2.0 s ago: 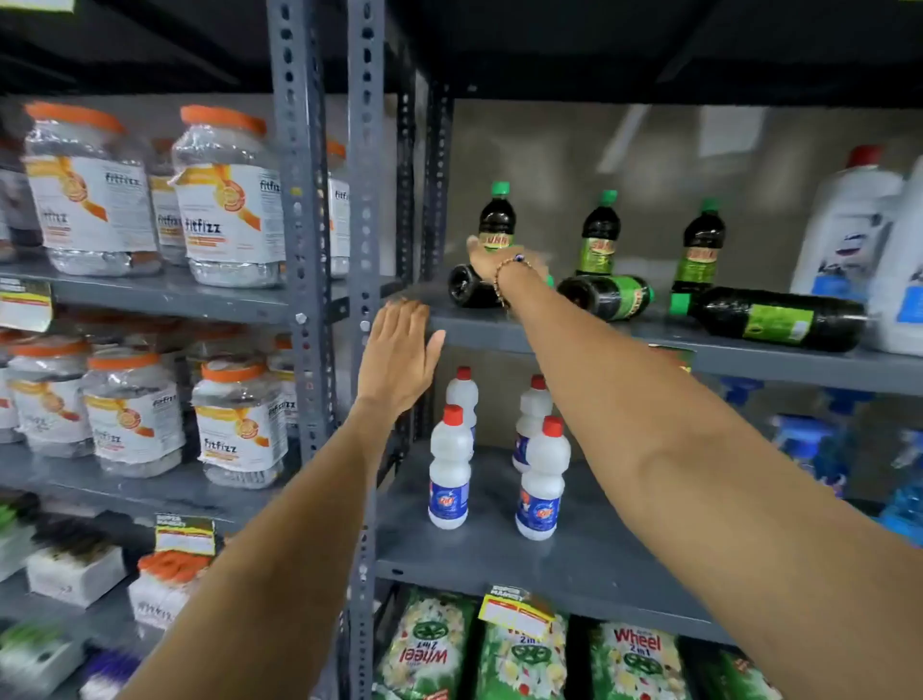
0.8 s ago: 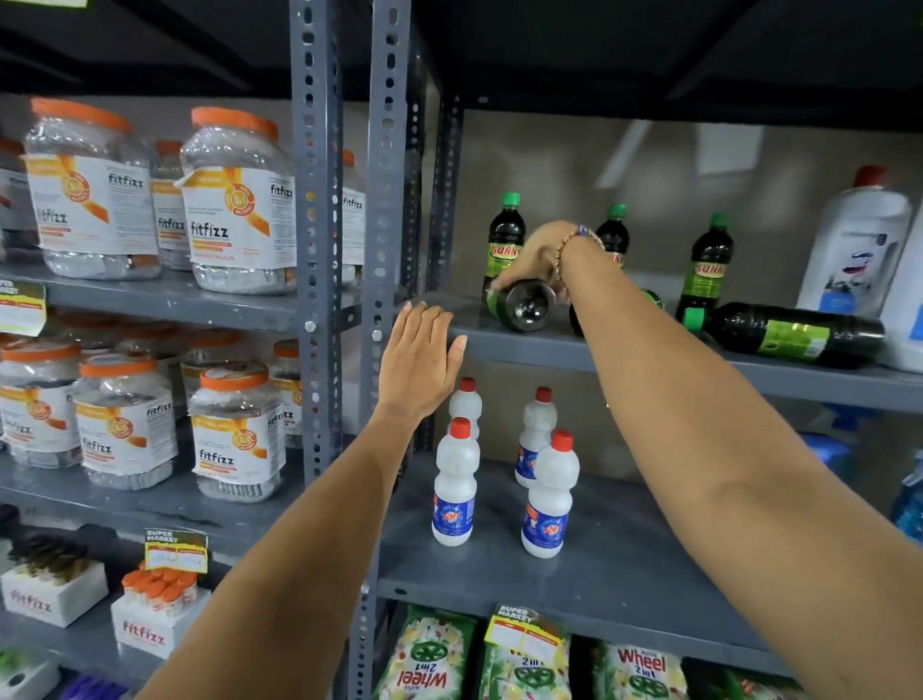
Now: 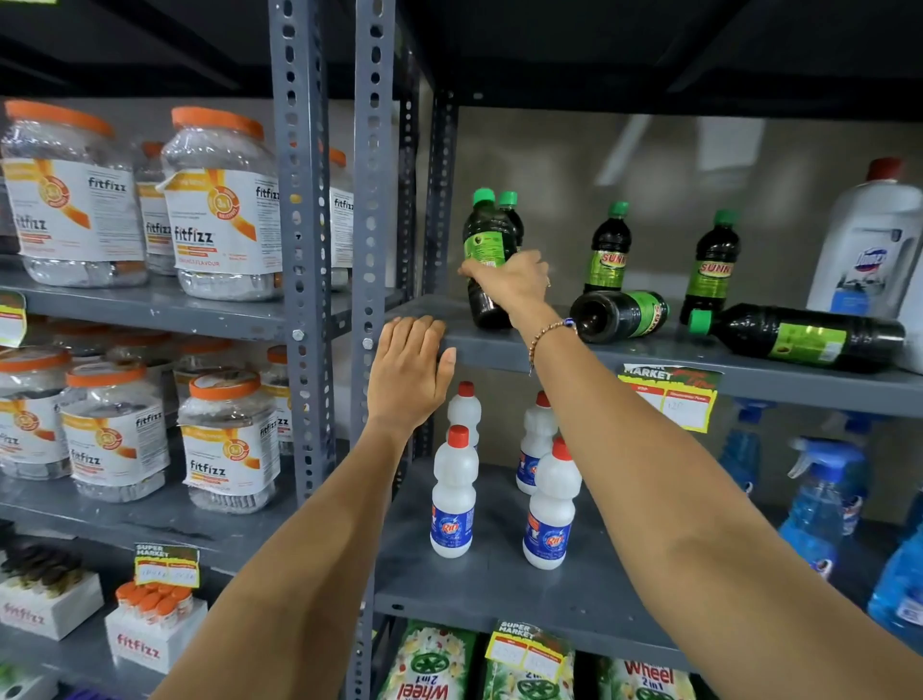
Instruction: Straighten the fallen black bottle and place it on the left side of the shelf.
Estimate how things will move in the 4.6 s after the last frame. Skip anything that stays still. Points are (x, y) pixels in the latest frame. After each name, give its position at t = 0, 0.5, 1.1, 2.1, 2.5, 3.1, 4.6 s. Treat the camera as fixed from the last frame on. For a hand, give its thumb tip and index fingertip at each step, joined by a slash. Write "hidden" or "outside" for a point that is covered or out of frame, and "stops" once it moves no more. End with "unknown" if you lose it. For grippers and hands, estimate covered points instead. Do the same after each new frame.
black bottle with green cap: (487, 263) (510, 256) (511, 257) (505, 256) stops
left hand: (445, 341)/(431, 330) (444, 345)/(433, 331) (443, 345)/(434, 331) (443, 345)/(433, 332) (444, 345)/(434, 332) (443, 346)/(434, 329) (492, 308)/(481, 306)
right hand: (458, 267)/(502, 265) (477, 284)/(527, 268) (483, 294)/(528, 277) (476, 302)/(507, 289) (474, 310)/(518, 290) (477, 304)/(524, 285) (504, 309)/(517, 306)

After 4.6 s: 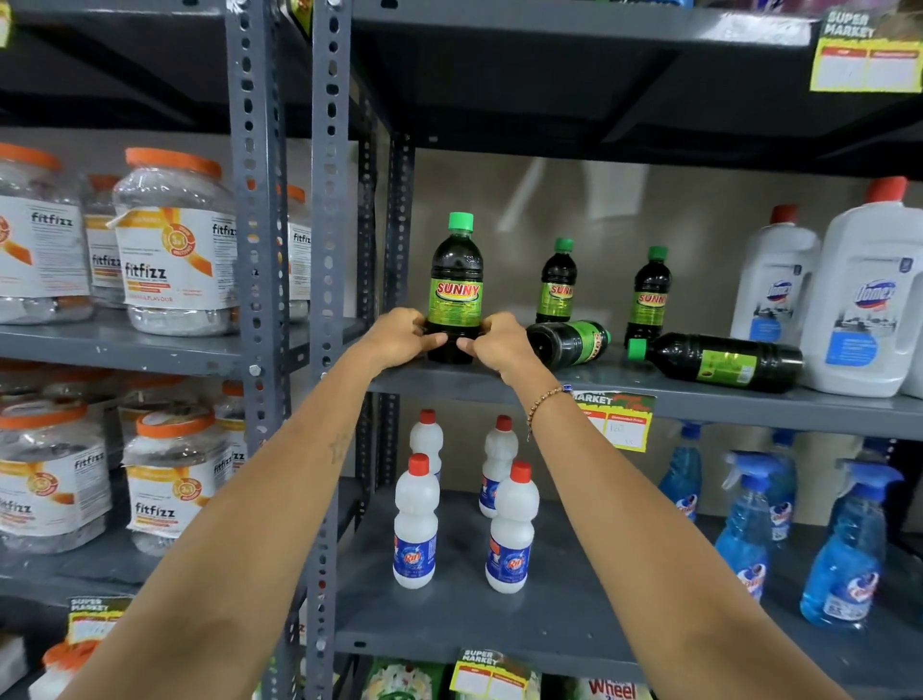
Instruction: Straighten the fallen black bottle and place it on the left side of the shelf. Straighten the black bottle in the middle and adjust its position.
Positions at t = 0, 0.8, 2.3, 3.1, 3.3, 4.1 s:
black bottle with green cap: (568, 342) (568, 342) (563, 317) (576, 300) stops
left hand: (447, 340)/(437, 338) (427, 323)/(413, 319) (528, 395)/(502, 372) stops
right hand: (459, 341)/(472, 338) (484, 313)/(500, 330) (560, 308)/(594, 307) (556, 337)/(599, 319) (559, 335)/(596, 319) (558, 342)/(599, 320)

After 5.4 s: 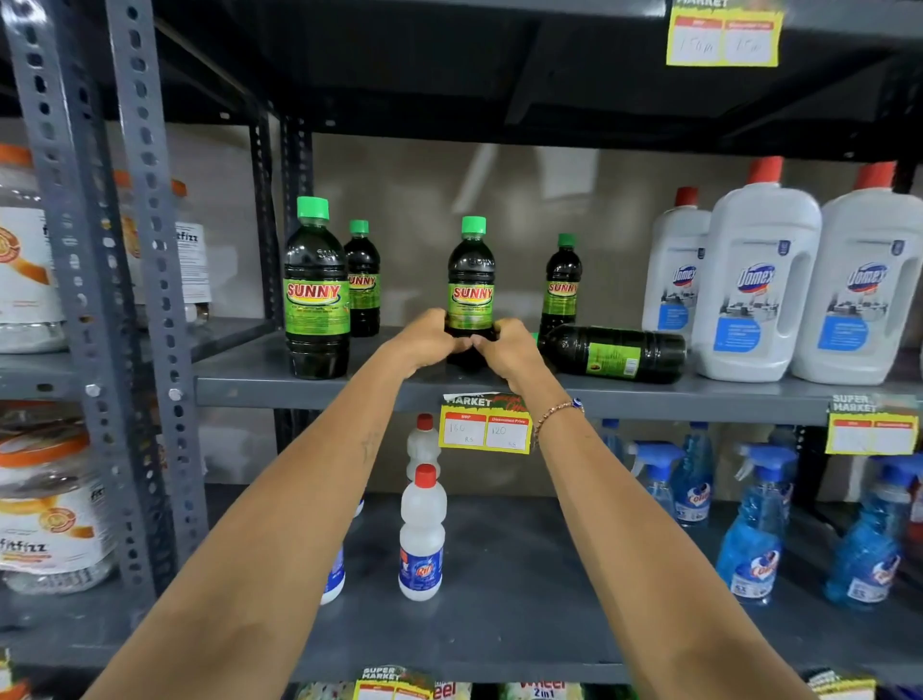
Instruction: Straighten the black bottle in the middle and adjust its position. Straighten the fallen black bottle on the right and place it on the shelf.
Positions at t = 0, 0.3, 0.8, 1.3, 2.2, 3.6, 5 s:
black bottle with green cap: (611, 354) (611, 354) (611, 354) (611, 354) (609, 355) (597, 301) (600, 302)
left hand: (470, 344)/(463, 330) (465, 345)/(456, 325) (470, 352)/(457, 324) (471, 355)/(450, 327) (566, 403)/(533, 381) stops
right hand: (475, 338)/(480, 337) (476, 338)/(483, 334) (481, 348)/(486, 348) (487, 349)/(492, 353) (603, 384)/(612, 344) (566, 350)/(609, 319) (560, 363)/(611, 331)

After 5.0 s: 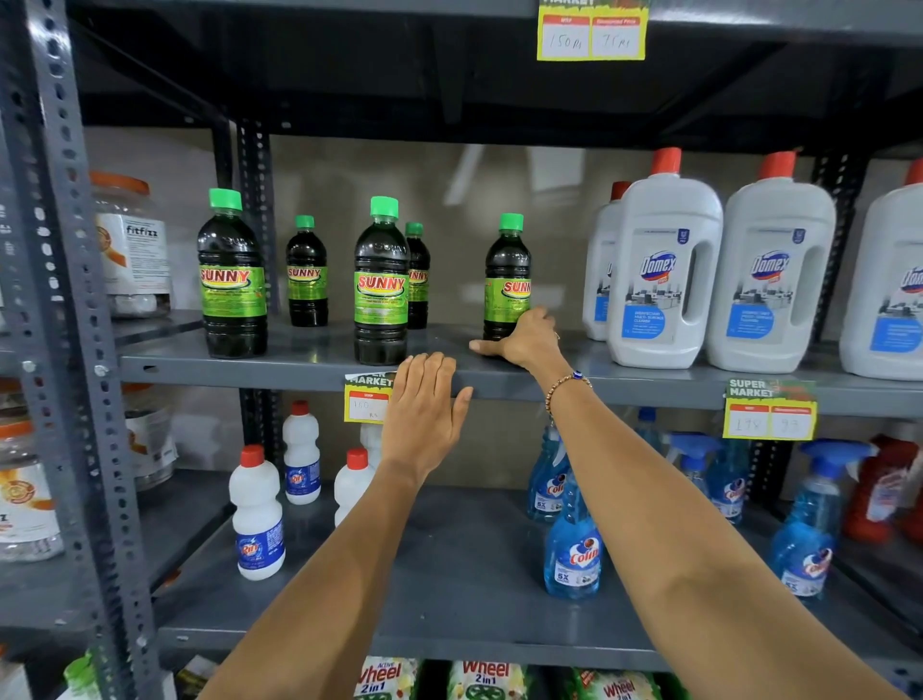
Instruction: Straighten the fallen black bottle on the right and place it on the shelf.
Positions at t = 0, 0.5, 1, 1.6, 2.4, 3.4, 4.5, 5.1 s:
left hand: (462, 385)/(442, 365) (463, 384)/(443, 364) (469, 311)/(464, 296) (506, 338)/(496, 327) (510, 345)/(498, 328) (395, 281)/(380, 269) (365, 341)/(356, 318) (344, 334)/(341, 320)
right hand: (474, 348)/(532, 319) (475, 341)/(538, 320) (531, 333)/(547, 320) (524, 339)/(533, 326) (530, 348)/(541, 334) (487, 300)/(482, 299) (392, 335)/(405, 318) (402, 331)/(409, 322)

